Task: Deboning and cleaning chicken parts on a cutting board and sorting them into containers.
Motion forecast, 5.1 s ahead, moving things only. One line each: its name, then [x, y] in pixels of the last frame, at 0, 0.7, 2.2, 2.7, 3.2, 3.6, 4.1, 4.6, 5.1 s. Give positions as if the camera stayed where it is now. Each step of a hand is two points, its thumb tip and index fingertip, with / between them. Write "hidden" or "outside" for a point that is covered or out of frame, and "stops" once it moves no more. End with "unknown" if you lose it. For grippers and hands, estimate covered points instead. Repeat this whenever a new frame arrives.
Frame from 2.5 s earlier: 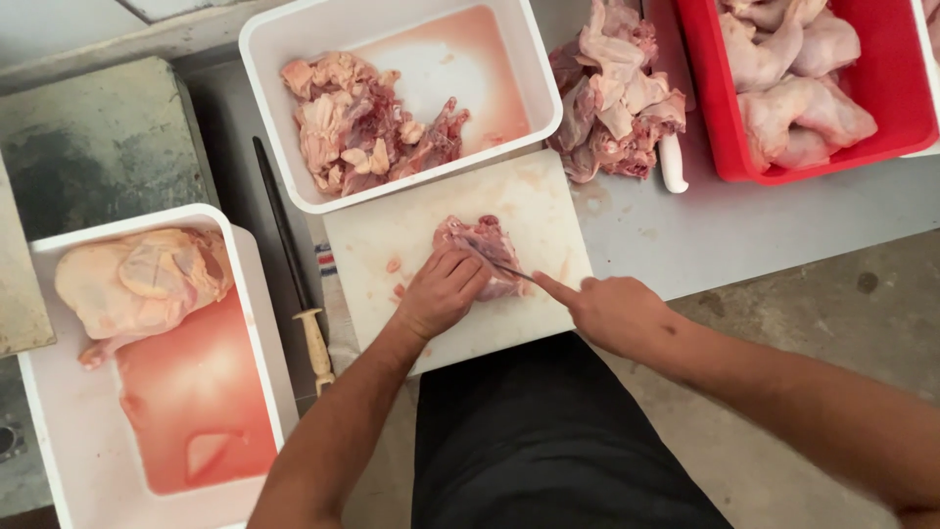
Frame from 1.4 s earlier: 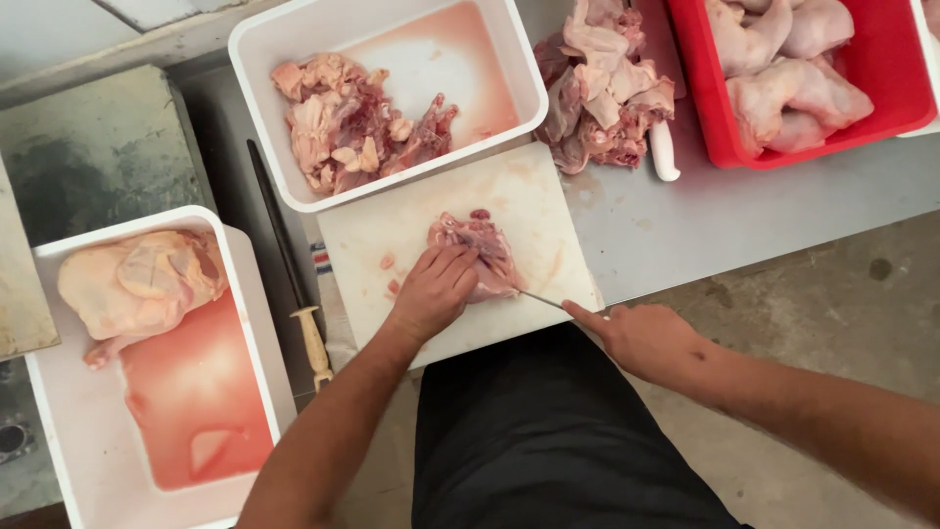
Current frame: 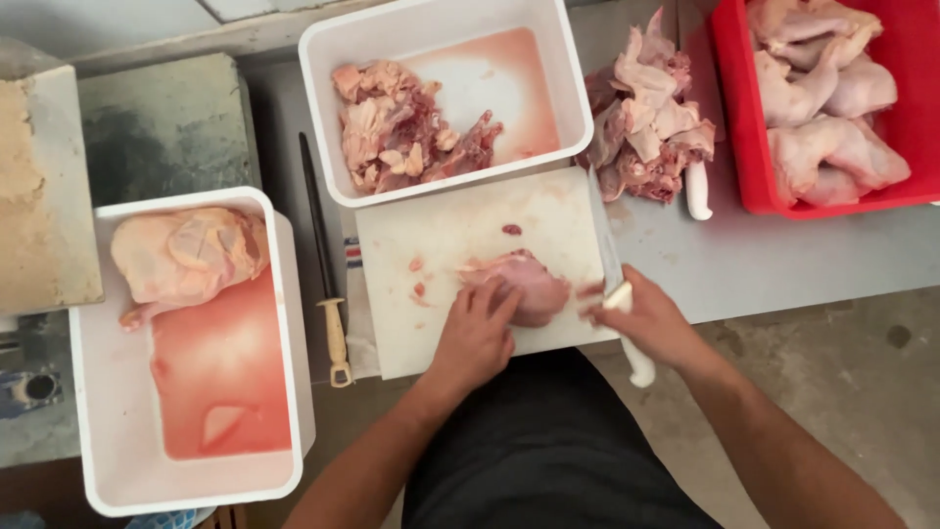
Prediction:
white-handled boning knife: [614, 279] [576, 315] [537, 283] [594, 309] [690, 294] [615, 350] [552, 332] [576, 335] [567, 336]
skinless chicken leg meat: [517, 288] [520, 289] [506, 291] [512, 294] [484, 275] [495, 288] [508, 296] stops
left hand: [509, 329]/[519, 291] [517, 296]/[533, 286] [511, 305]/[518, 303] [514, 307]/[519, 304] [499, 300]/[467, 295] [500, 304]/[495, 296] [517, 322]/[510, 285] [518, 322]/[515, 279] [512, 324]/[512, 274]
right hand: [582, 321]/[592, 299] [578, 333]/[588, 320] [550, 298]/[563, 288] [613, 325]/[619, 309] [698, 317]/[707, 322] [631, 377]/[619, 341] [590, 364]/[551, 331] [624, 369]/[578, 337] [607, 368]/[568, 335]

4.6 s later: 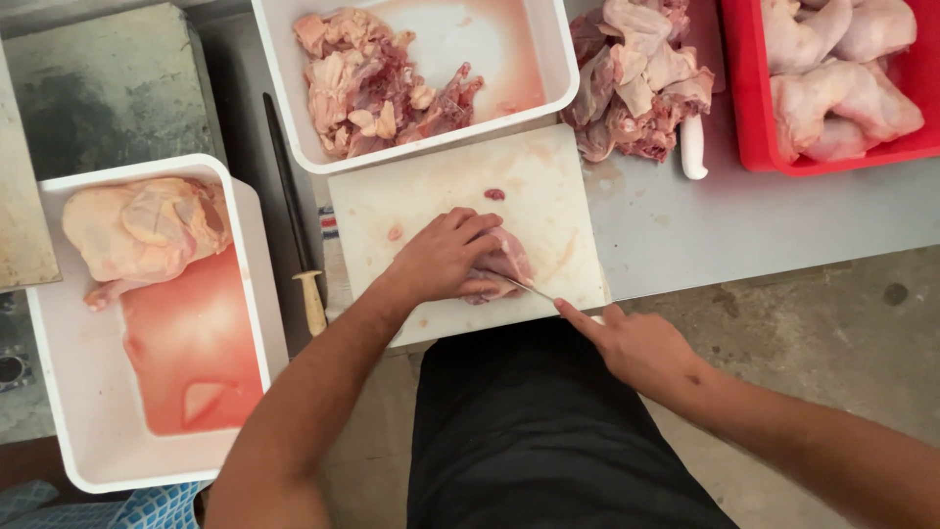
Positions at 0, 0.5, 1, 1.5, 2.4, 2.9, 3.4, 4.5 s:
white-handled boning knife: [561, 303] [550, 305] [569, 305] [584, 310] [610, 314] [657, 316] [633, 314] [536, 284]
skinless chicken leg meat: [493, 264] [494, 261] [495, 262] [494, 261] [502, 265] [495, 254] [521, 240] [505, 248]
left hand: [501, 291]/[496, 247] [495, 293]/[494, 241] [494, 295]/[495, 241] [492, 295]/[495, 239] [499, 297]/[503, 238] [497, 268]/[484, 270] [547, 244]/[484, 217] [514, 268]/[497, 258]
right hand: [609, 336]/[563, 305] [592, 337]/[551, 304] [612, 334]/[569, 304] [627, 348]/[581, 310] [655, 344]/[614, 311] [673, 355]/[660, 300] [658, 354]/[650, 323] [539, 305]/[540, 334]

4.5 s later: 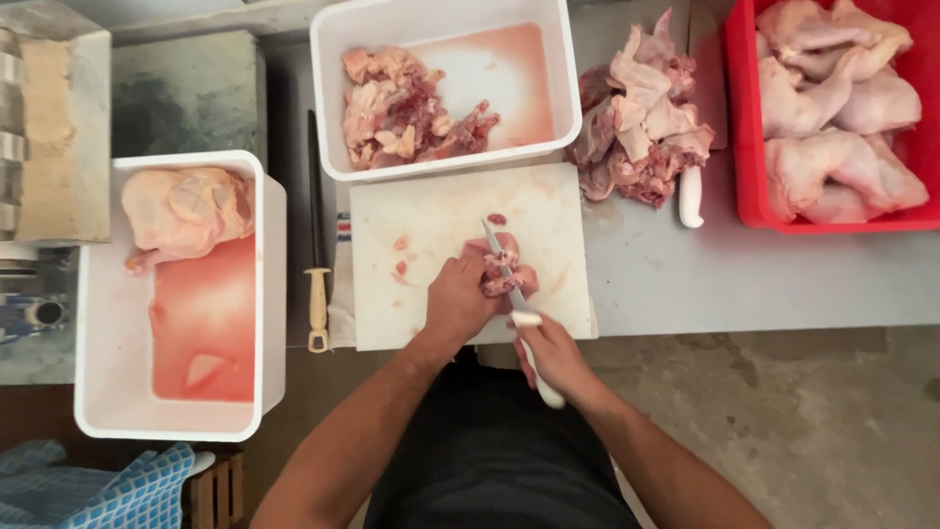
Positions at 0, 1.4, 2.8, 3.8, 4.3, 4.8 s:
white-handled boning knife: [519, 303] [476, 305] [460, 294] [466, 299] [441, 321] [423, 345]
skinless chicken leg meat: [496, 267] [445, 265] [441, 261] [432, 270] [421, 273] [394, 290]
chicken leg bone: hidden [478, 280] [458, 264] [467, 332] [393, 340] [374, 359]
left hand: [503, 288]/[488, 276] [456, 288]/[442, 261] [438, 274]/[432, 261] [440, 324]/[430, 314] [387, 337]/[365, 328] [368, 353]/[347, 346]
right hand: [518, 323]/[515, 351] [465, 331]/[484, 315] [448, 305]/[463, 312] [468, 310]/[487, 302] [439, 333]/[457, 333] [426, 358]/[444, 362]

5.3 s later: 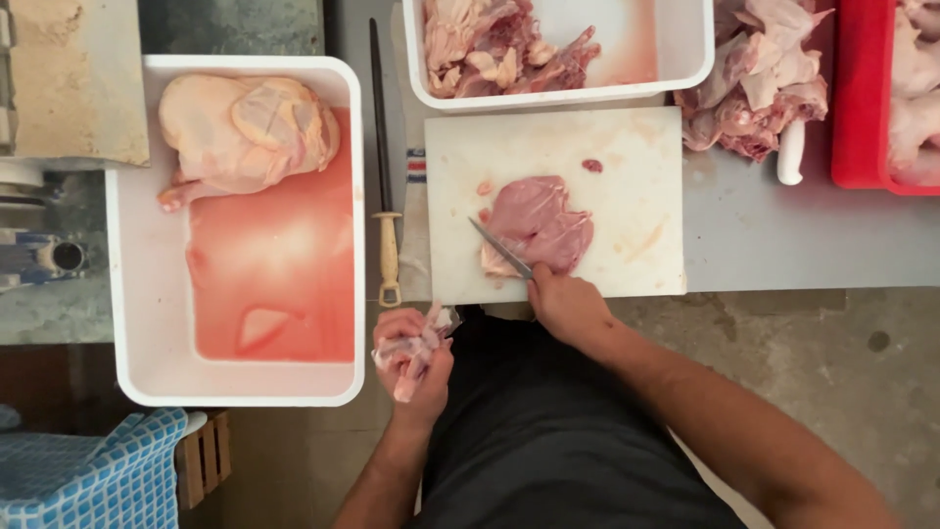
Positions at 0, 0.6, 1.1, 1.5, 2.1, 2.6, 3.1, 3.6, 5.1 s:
white-handled boning knife: [527, 272] [617, 285] [703, 344] [878, 327] outside outside outside hidden [394, 204]
skinless chicken leg meat: [538, 225] [538, 225] [574, 222] [886, 144] outside outside outside hidden hidden
chicken leg bone: [413, 350] [453, 70] outside stops
whole raw chicken: [247, 134] [247, 134] [247, 134] [247, 134] [247, 134] [247, 134] [247, 134] [247, 134] [285, 159]
left hand: [450, 335]/[417, 337] [503, 49]/[449, 19] [609, 215]/[595, 216] [531, 142]/[533, 141] outside outside outside [482, 199]/[459, 182] [259, 182]/[195, 163]
right hand: [527, 285]/[543, 286] [615, 305]/[626, 322] [697, 359]/[691, 375] [880, 337]/[870, 356] outside outside outside [935, 170]/[910, 154] [378, 244]/[385, 224]

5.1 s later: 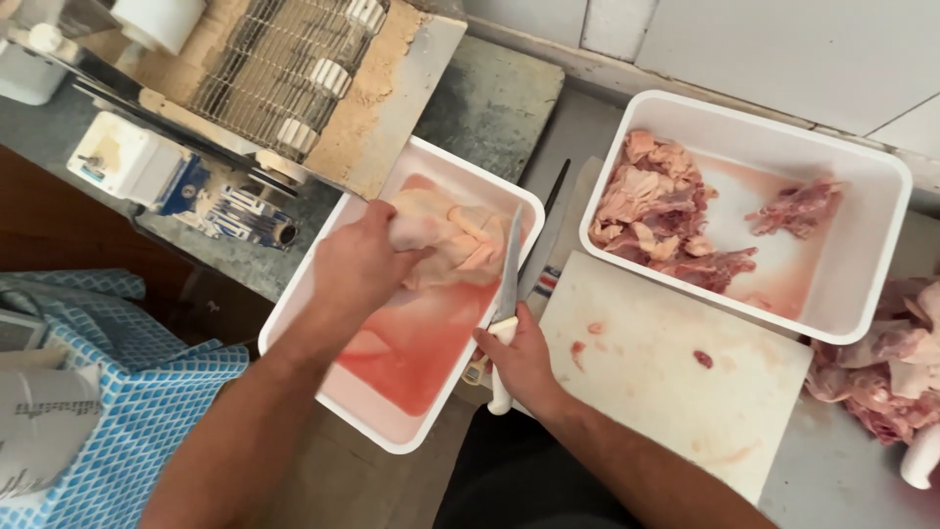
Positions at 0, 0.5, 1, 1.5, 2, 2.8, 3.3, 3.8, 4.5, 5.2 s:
white-handled boning knife: [505, 310] [657, 379] outside [725, 425] [813, 429] [761, 435] [765, 435] [848, 513] outside outside
whole raw chicken: [445, 238] [441, 292] [708, 380] [699, 391] [700, 385] [686, 378] [691, 385] [731, 410] [731, 410] [676, 387]
small plastic bag of giblets: hidden hidden hidden hidden hidden hidden hidden [765, 438] [850, 487] [815, 463]
left hand: [423, 253]/[390, 220] [404, 317]/[368, 254] [655, 384]/[639, 401] [654, 406]/[637, 417] [666, 407]/[650, 378] [658, 417]/[636, 418] [645, 420]/[630, 426] [800, 474]/[788, 494] [652, 439]/[645, 431] [644, 459]/[618, 438]
right hand: [477, 334]/[490, 320] [618, 394]/[633, 387] outside [700, 434]/[722, 406] [757, 420]/[775, 411] [724, 452]/[742, 438] [740, 453]/[752, 443] [804, 526]/[818, 490] outside outside

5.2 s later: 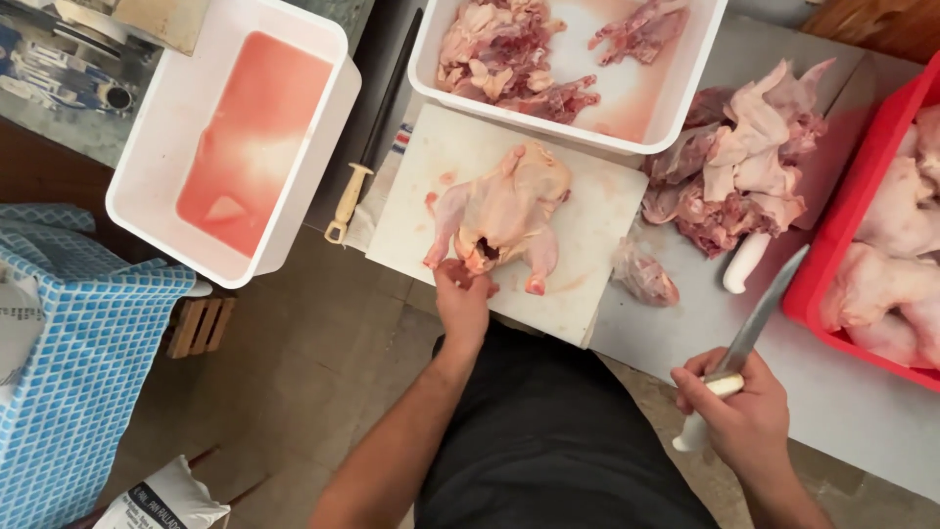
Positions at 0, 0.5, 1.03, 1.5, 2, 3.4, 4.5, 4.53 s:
white-handled boning knife: [730, 364] [759, 375] [610, 330] [473, 216] [451, 223] [500, 253] [604, 270] [610, 267]
whole raw chicken: [508, 210] [516, 211] [519, 208] [505, 205] [500, 208] [484, 216] [463, 215] [460, 215]
small scrap of chicken fat: [458, 273] [499, 88] [574, 36] stops
left hand: [484, 282]/[465, 268] [476, 145]/[450, 102] [461, 244]/[478, 203] [468, 255]/[464, 221] [460, 261]/[457, 235] [494, 223]/[502, 161] [464, 215]/[486, 166] [459, 219]/[486, 169]
right hand: [676, 370]/[704, 377] [700, 376]/[720, 391] [592, 367]/[611, 295] [470, 256]/[476, 213] [461, 273]/[447, 212] [486, 252]/[515, 206] [598, 295]/[605, 269] [603, 279]/[605, 256]

